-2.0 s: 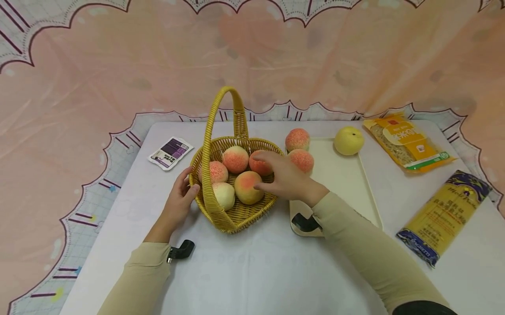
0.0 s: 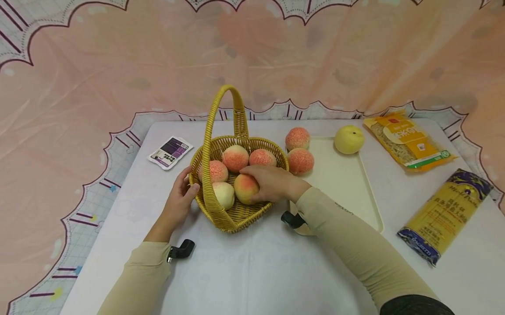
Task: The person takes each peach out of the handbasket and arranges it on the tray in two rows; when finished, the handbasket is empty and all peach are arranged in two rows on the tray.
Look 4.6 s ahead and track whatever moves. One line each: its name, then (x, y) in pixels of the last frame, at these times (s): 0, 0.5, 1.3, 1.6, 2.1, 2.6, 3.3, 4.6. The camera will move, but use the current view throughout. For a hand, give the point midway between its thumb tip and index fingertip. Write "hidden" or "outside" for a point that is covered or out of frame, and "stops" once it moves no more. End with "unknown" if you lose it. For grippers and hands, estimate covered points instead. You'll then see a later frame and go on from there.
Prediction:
yellow peach with red blush: (247, 188) (247, 190) (248, 187) (250, 185) (261, 175) (275, 169) (296, 167) (345, 166)
right hand: (239, 186) (239, 188) (240, 184) (243, 181) (255, 172) (269, 168) (290, 166) (340, 162)

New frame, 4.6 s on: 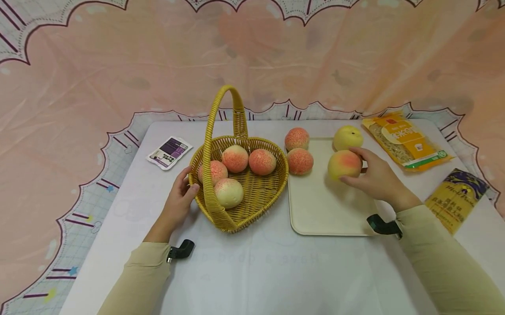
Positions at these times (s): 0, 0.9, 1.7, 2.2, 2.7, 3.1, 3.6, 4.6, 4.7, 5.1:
right hand: (339, 162) (345, 162) (345, 159) (345, 158) (346, 158) (349, 157) (346, 151) (303, 151) (296, 152) (271, 160)

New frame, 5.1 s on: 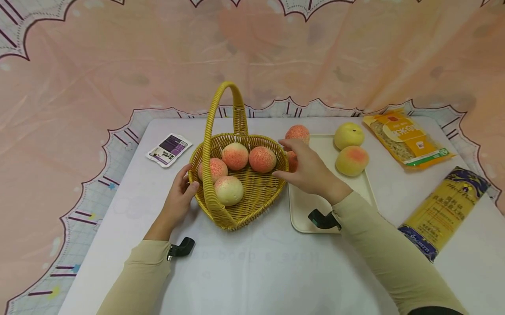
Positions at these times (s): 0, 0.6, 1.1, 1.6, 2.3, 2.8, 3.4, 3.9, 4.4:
right hand: (271, 158) (244, 168) (230, 174) (223, 181) (220, 185) (219, 187) (225, 192) (227, 191) (232, 188)

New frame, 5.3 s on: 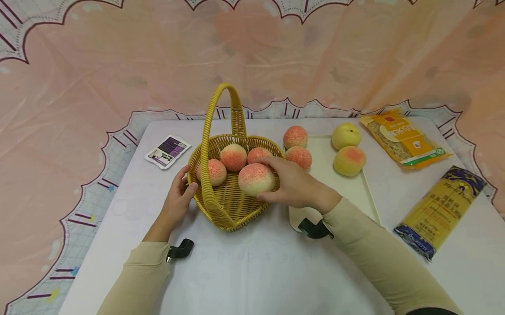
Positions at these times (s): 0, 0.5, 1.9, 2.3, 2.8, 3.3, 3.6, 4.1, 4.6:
pale cream peach with pink speckles: (256, 179) (276, 169) (301, 180) stops
right hand: (252, 178) (274, 170) (301, 175) (303, 177) (302, 179) (303, 174) (302, 169) (286, 163) (263, 159)

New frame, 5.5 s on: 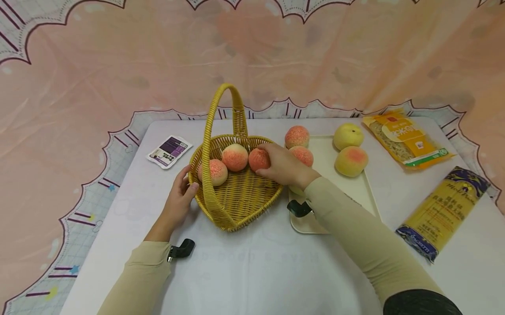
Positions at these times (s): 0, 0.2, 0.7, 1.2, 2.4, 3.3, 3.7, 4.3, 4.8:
red speckled peach: (260, 160) (259, 162) (258, 164) (257, 164) (252, 175) (251, 170) (255, 167) (277, 170) (304, 169)
right hand: (251, 158) (254, 158) (252, 161) (250, 161) (244, 174) (244, 168) (248, 164) (272, 168) (298, 168)

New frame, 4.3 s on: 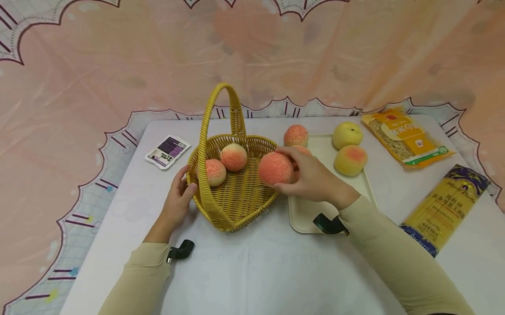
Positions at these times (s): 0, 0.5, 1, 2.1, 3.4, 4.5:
red speckled peach: (275, 170) (302, 169) (325, 172) (353, 184) (362, 185) (361, 186)
right hand: (270, 168) (297, 168) (320, 171) (347, 182) (356, 183) (353, 174)

